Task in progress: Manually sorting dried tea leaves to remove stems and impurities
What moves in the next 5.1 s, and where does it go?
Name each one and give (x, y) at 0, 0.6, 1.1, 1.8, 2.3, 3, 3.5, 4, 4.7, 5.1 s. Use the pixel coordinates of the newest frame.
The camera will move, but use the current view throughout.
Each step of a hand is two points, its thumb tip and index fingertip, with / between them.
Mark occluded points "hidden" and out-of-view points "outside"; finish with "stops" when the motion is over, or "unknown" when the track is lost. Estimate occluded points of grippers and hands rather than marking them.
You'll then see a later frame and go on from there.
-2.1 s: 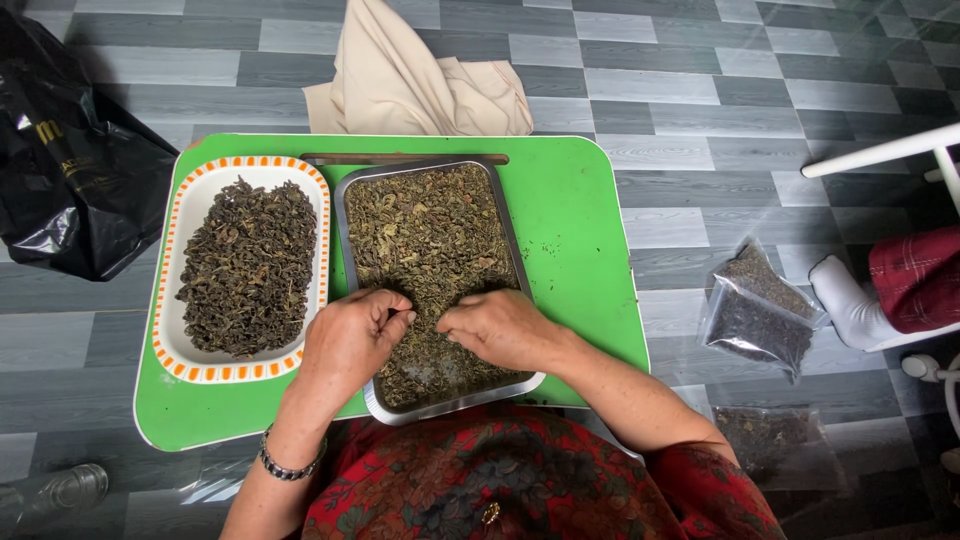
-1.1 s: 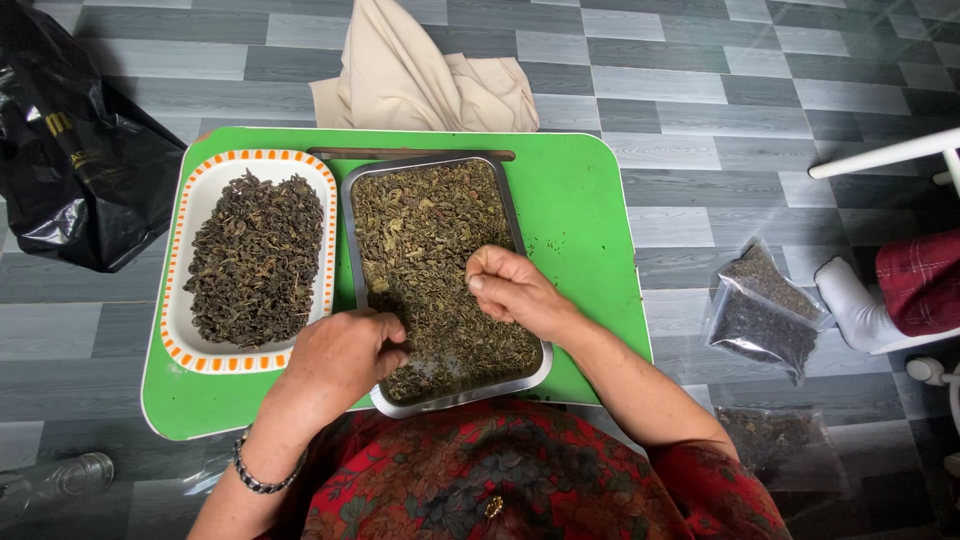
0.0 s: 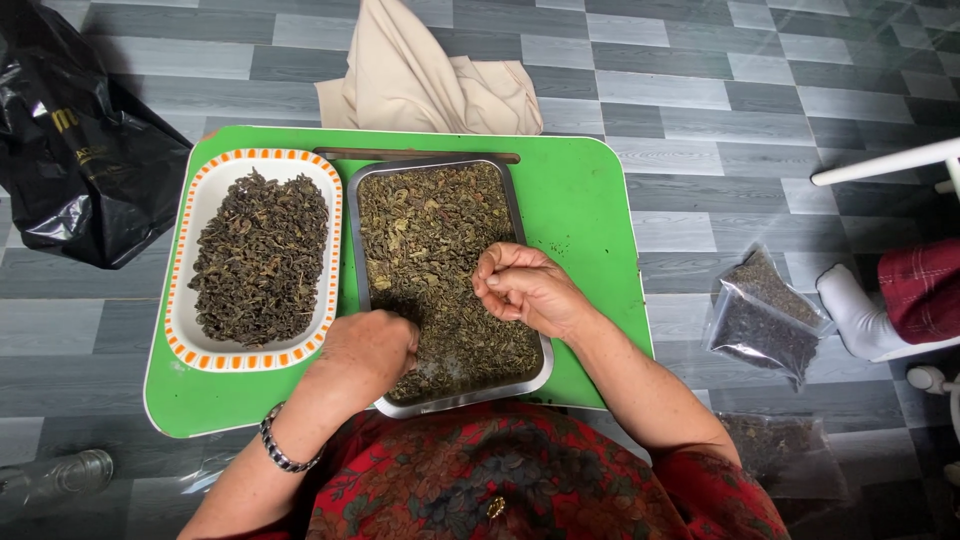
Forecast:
left hand: (406, 361)/(402, 364) (419, 344)/(425, 347) (424, 357)/(438, 355) (420, 370)/(421, 367) (391, 307)/(392, 305) (380, 307)/(401, 303) (382, 386)/(386, 366) (392, 389)/(393, 369) (396, 394)/(400, 374) (396, 391)/(402, 371)
right hand: (486, 282)/(482, 271) (487, 279)/(482, 269) (487, 279)/(483, 268) (486, 279)/(482, 268) (482, 283)/(477, 276) (453, 313)/(450, 311) (458, 301)/(445, 294) (447, 316)/(441, 297) (436, 315)/(429, 304) (440, 314)/(445, 322)

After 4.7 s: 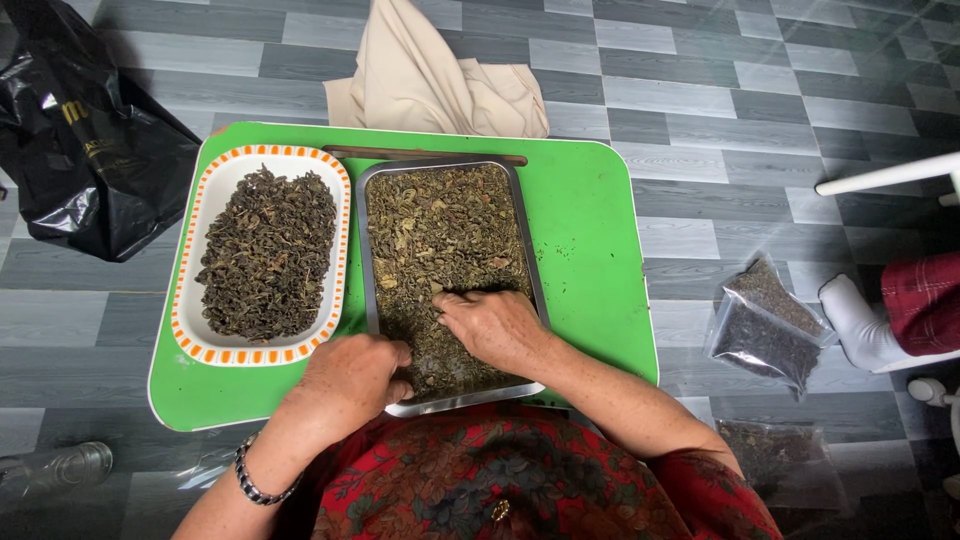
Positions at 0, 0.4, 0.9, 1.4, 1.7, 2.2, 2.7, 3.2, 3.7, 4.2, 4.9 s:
left hand: (402, 394)/(406, 374) (402, 391)/(408, 372) (409, 354)/(413, 343) (408, 361)/(408, 360) (406, 310)/(413, 304) (422, 321)/(430, 304) (392, 307)/(403, 306) (415, 320)/(418, 326) (410, 383)/(409, 368) (414, 300)/(418, 304) (433, 365)/(438, 361)
right hand: (444, 317)/(438, 306) (448, 316)/(453, 323) (460, 307)/(457, 314) (498, 264)/(488, 281) (485, 280)/(482, 289) (472, 296)/(468, 295) stops

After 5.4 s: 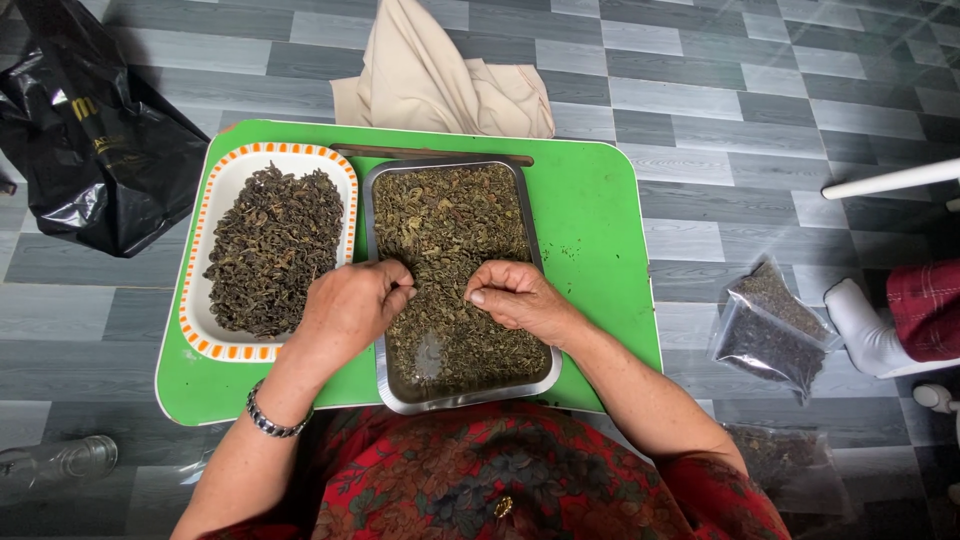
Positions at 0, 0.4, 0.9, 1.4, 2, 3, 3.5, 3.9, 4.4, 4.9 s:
small bunch of dried tea leaf bits: hidden hidden hidden hidden hidden hidden hidden (477, 333) (451, 319) hidden
left hand: (403, 290)/(406, 290) (413, 318)/(424, 322) (423, 318)/(432, 325) (415, 315)/(420, 319) (455, 316)/(457, 315) (458, 328)/(463, 322) (459, 313)/(476, 312) (455, 291)/(497, 301) (413, 278)/(466, 278) (321, 264)/(249, 209)
right hand: (473, 296)/(469, 296) (468, 344)/(445, 342) (472, 314)/(452, 296) (472, 313)/(451, 296) (478, 299)/(456, 285) (478, 297)/(456, 284) (511, 247)/(488, 244) (519, 258)/(478, 258) (550, 305)/(480, 248) (533, 270)/(485, 260)

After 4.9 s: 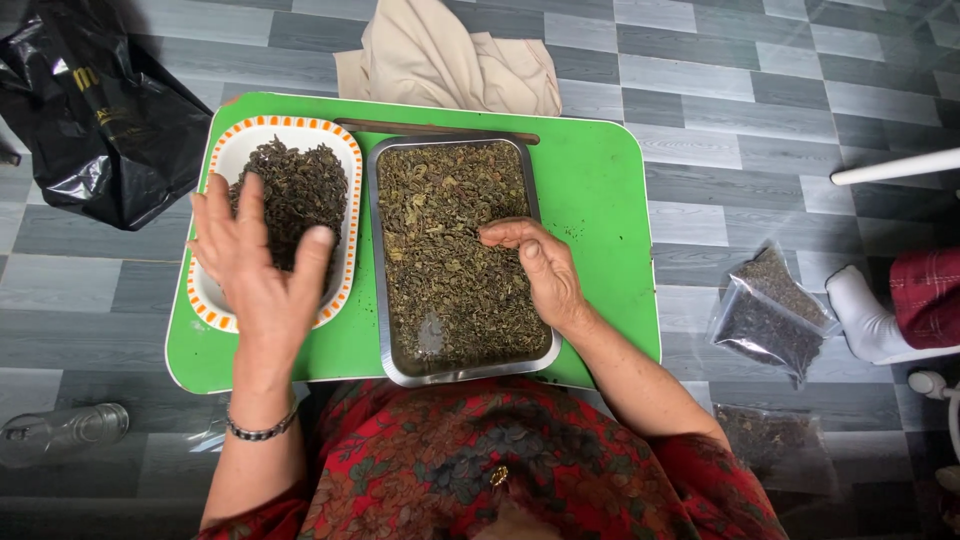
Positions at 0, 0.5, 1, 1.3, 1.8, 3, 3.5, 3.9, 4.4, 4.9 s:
left hand: (324, 232)/(252, 175) (457, 294)/(463, 291) (424, 303)/(437, 300) (456, 333)/(479, 335) (437, 333)/(449, 337) (447, 280)/(447, 285) (459, 296)/(462, 296) (438, 277)/(462, 272) (442, 276)/(459, 271) (479, 314)/(486, 296)
right hand: (536, 242)/(488, 233) (533, 237)/(497, 231) (521, 237)/(485, 245) (523, 233)/(489, 243) (517, 232)/(487, 243) (512, 235)/(485, 248) stops

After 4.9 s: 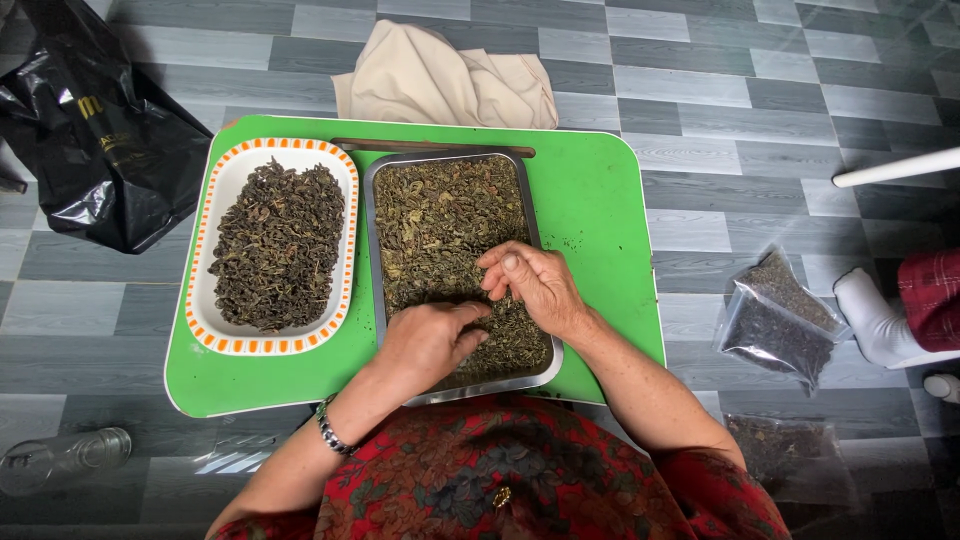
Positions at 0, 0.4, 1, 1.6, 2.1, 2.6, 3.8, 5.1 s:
pinch of dried tea leaf bits: hidden hidden hidden (439, 292) hidden hidden (297, 259) hidden
left hand: (478, 333)/(485, 315) (433, 314)/(436, 304) (454, 325)/(458, 322) (431, 288)/(448, 302) (438, 296)/(458, 306) (462, 320)/(469, 323) (237, 232)/(292, 213) (451, 320)/(453, 323)
right hand: (505, 255)/(482, 270) (504, 257)/(482, 269) (501, 257)/(479, 270) (501, 256)/(479, 271) (501, 258)/(480, 270) (500, 258)/(481, 269) (498, 260)/(479, 271) (505, 282)/(501, 283)

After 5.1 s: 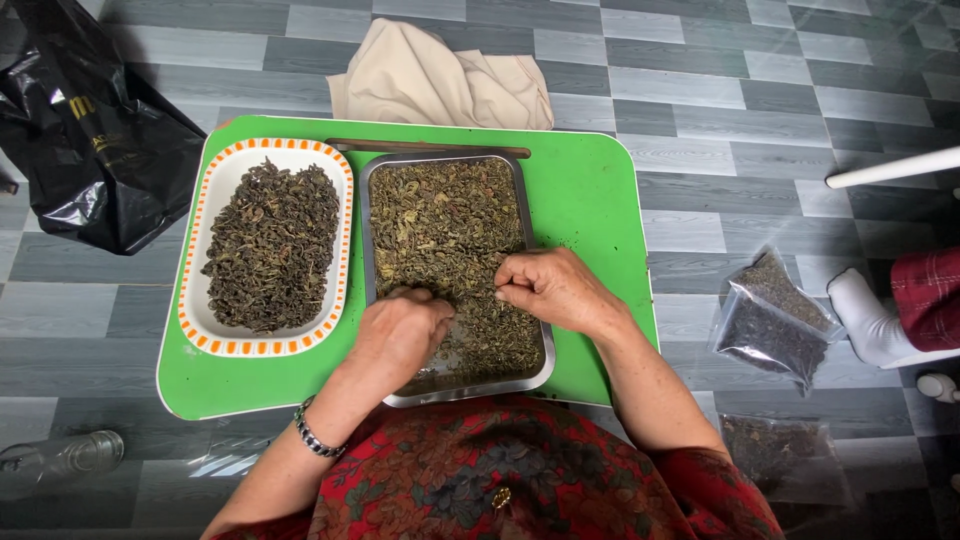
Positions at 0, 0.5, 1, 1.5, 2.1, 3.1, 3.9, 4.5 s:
left hand: (447, 322)/(449, 326) (493, 361)/(502, 344) (431, 316)/(437, 316) (437, 314)/(433, 318) (438, 295)/(433, 301) (452, 259)/(459, 261) (452, 254)/(458, 257) (451, 254)/(451, 260)
right hand: (501, 285)/(498, 285) (501, 276)/(496, 262) (496, 279)/(493, 281) (481, 296)/(477, 281) (481, 285)/(482, 279) (488, 283)/(478, 281) (496, 269)/(491, 269) (464, 328)/(461, 327)

